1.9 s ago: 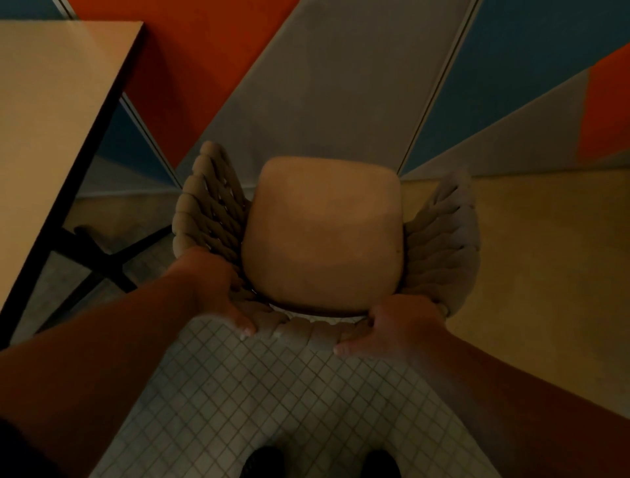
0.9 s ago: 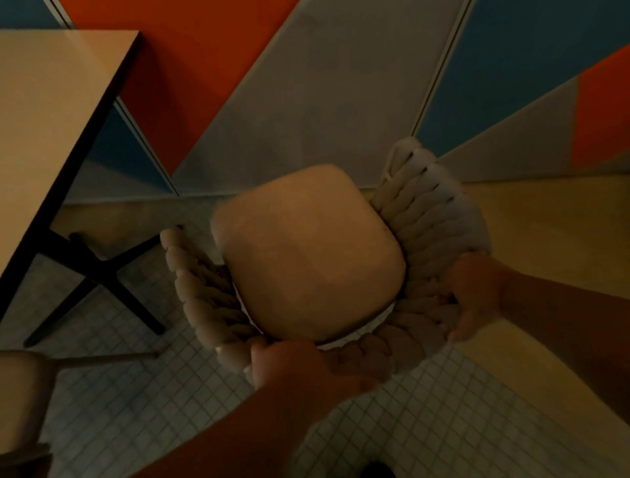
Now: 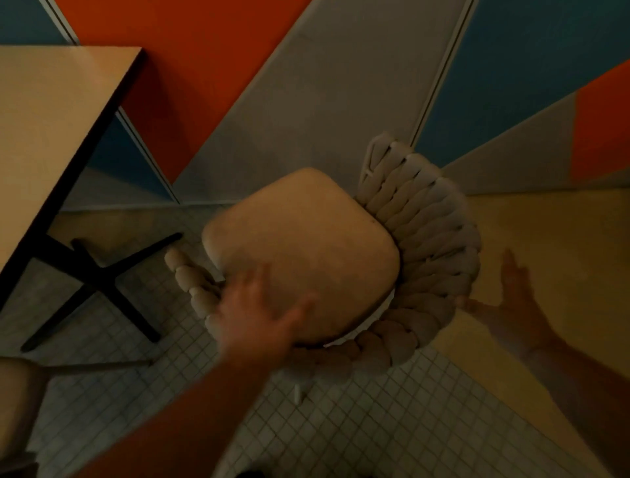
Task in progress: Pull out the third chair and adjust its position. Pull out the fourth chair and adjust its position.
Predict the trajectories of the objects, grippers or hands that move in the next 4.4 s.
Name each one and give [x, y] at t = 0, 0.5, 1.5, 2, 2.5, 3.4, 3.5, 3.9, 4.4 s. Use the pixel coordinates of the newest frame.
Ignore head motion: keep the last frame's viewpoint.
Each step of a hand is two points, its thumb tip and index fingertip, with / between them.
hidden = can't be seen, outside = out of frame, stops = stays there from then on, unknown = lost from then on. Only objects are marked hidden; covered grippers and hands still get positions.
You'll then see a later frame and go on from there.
woven beige armchair: [323, 261] [318, 263] [308, 250] [310, 238] [313, 232] [316, 214] stops
left hand: [318, 292]/[266, 259] [228, 323]/[218, 294] [290, 327]/[238, 325] [315, 302]/[262, 314] [329, 330]/[280, 316] [339, 292]/[288, 232] [325, 280]/[262, 207] [319, 203]/[231, 145] [341, 111]/[255, 95]
right hand: [446, 301]/[499, 245] [401, 311]/[409, 309] [423, 246]/[428, 245] [413, 211]/[427, 206] [382, 319]/[381, 290] [391, 296]/[397, 221] [408, 288]/[417, 198] [510, 151]/[460, 82] [441, 78]/[403, 36]

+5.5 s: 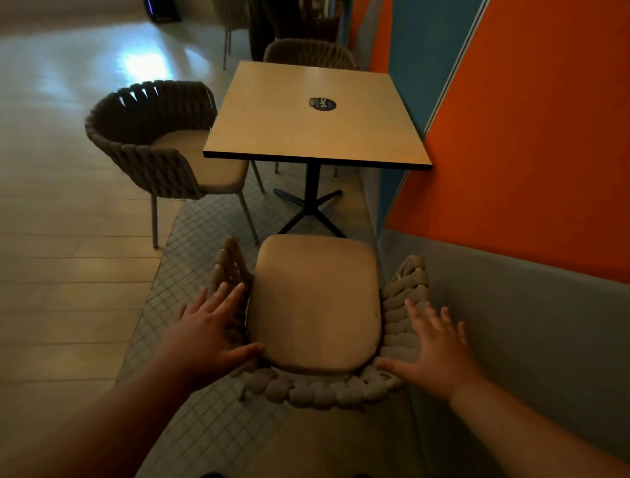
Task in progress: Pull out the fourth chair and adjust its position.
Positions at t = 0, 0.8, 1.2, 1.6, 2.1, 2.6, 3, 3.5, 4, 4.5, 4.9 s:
woven beige armchair: [317, 320] [317, 320] [317, 326] [320, 310] [327, 272] [330, 261] [328, 262] [332, 246] stops
left hand: [263, 345]/[239, 276] [259, 332]/[217, 299] [259, 366]/[255, 369] [267, 348]/[258, 354] [269, 303]/[256, 297] [317, 313]/[288, 265] [317, 316]/[290, 306] [324, 290]/[296, 283] [326, 295]/[297, 287] [333, 293]/[302, 286] [331, 294]/[301, 287]
right hand: [380, 358]/[409, 294] [372, 339]/[413, 308] [378, 375]/[381, 370] [378, 359]/[377, 350] [381, 314]/[379, 306] [356, 308]/[383, 266] [343, 313]/[365, 309] [350, 286]/[368, 285] [351, 290]/[374, 291] [357, 289]/[377, 287] [358, 290]/[379, 288]

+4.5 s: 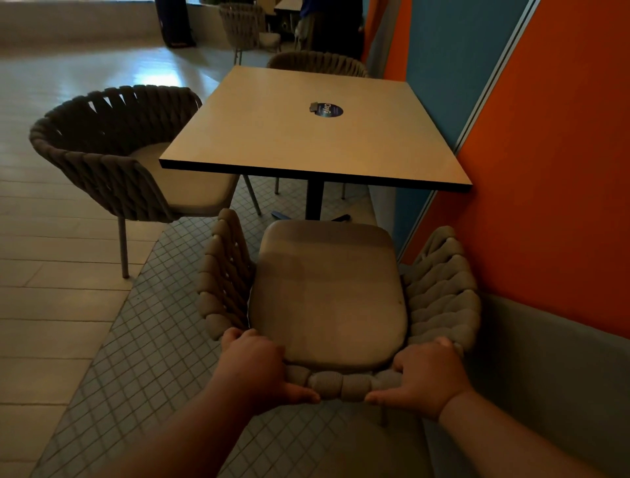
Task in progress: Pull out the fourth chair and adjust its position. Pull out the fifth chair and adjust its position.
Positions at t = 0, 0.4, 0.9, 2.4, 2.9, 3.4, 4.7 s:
woven beige armchair: [333, 306] [333, 304] [200, 190] stops
left hand: [325, 399]/[277, 371] [321, 397]/[276, 371] outside/[254, 359] outside outside outside outside/[35, 36]
right hand: [367, 396]/[400, 375] [368, 395]/[402, 377] [365, 464]/[411, 345] outside outside outside outside/[68, 106]

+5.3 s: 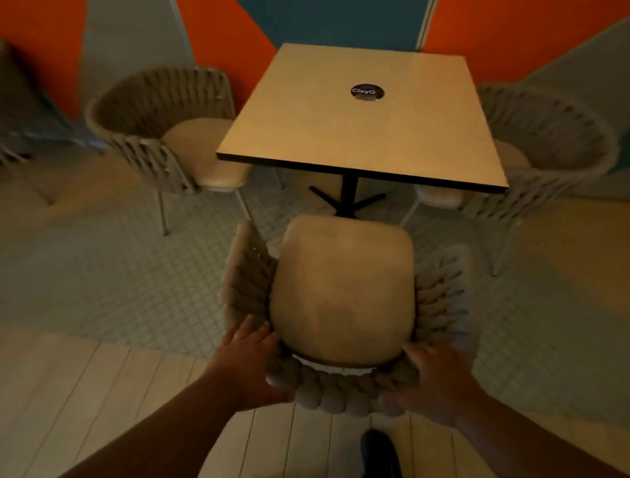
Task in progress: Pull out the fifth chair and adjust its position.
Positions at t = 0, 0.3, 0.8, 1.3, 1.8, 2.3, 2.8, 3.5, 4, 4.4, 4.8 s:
woven beige armchair: [345, 310] [343, 315] [341, 318] [334, 314] [336, 285] [336, 288] [338, 291] [338, 287] stops
left hand: [297, 395]/[285, 325] [290, 409]/[278, 368] [289, 405]/[277, 378] [284, 398]/[281, 369] [290, 357]/[275, 337] [268, 298]/[221, 281] [257, 308]/[234, 289] [258, 302]/[234, 286] [258, 305]/[228, 288] [323, 355]/[296, 338] [324, 350]/[294, 340]
right hand: [375, 397]/[399, 336] [352, 422]/[367, 369] [353, 428]/[388, 403] [350, 415]/[375, 380] [349, 369]/[380, 352] [404, 308]/[453, 294] [417, 317]/[456, 311] [425, 317]/[460, 308] [426, 318]/[459, 313] [367, 357]/[389, 335] [367, 353]/[399, 327]

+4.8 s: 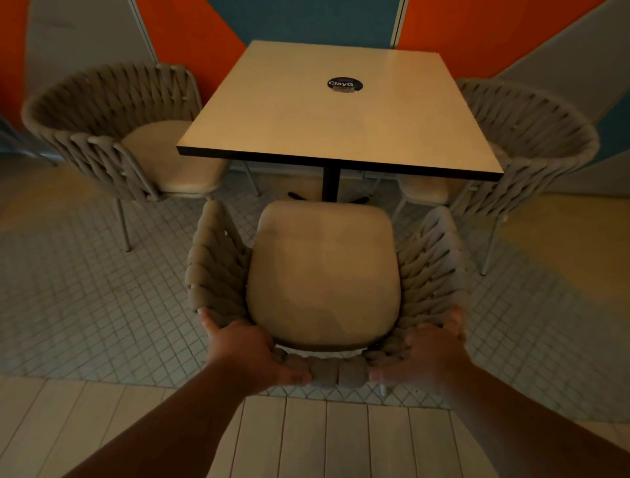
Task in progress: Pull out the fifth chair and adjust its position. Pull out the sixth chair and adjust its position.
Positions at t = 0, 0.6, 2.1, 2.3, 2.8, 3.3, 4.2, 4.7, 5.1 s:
woven beige armchair: [325, 291] [193, 172] stops
left hand: [314, 373]/[275, 362] [273, 382]/[228, 264] outside outside outside outside [6, 37]/[53, 31] [20, 46]/[69, 46] [67, 59]/[102, 52]
right hand: [366, 372]/[399, 336] [392, 389]/[450, 294] outside outside/[7, 102] outside outside/[49, 67] outside/[37, 74] outside/[26, 74] [16, 58]/[50, 90]

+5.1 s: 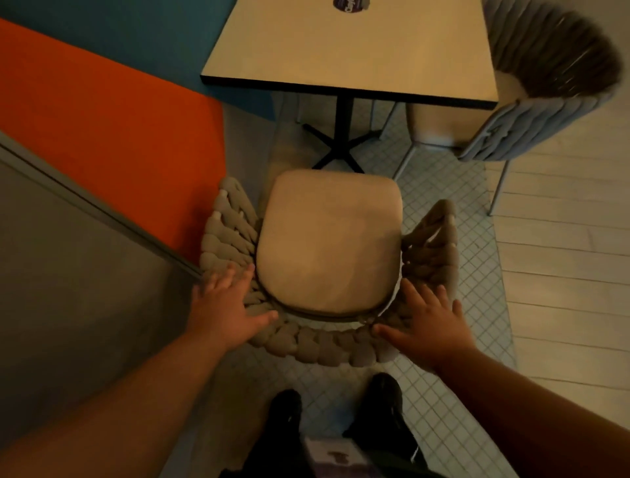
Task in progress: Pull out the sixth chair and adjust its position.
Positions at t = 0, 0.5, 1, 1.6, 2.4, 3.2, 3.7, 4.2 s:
woven beige armchair: [329, 264] [329, 273] [332, 240] [332, 221] [331, 223] [330, 212] [330, 214] [333, 221]
left hand: [276, 310]/[247, 260] [259, 307]/[201, 286] [258, 265]/[211, 244] [260, 236]/[215, 217] [336, 293]/[299, 282] [336, 269]/[299, 264] [263, 234]/[224, 220] [267, 239]/[224, 225]
right hand: [375, 324]/[406, 275] [417, 310]/[460, 285] [416, 269]/[451, 241] [420, 240]/[455, 215] [359, 288]/[378, 275] [357, 268]/[375, 253] [401, 237]/[420, 232] [406, 251]/[418, 245]

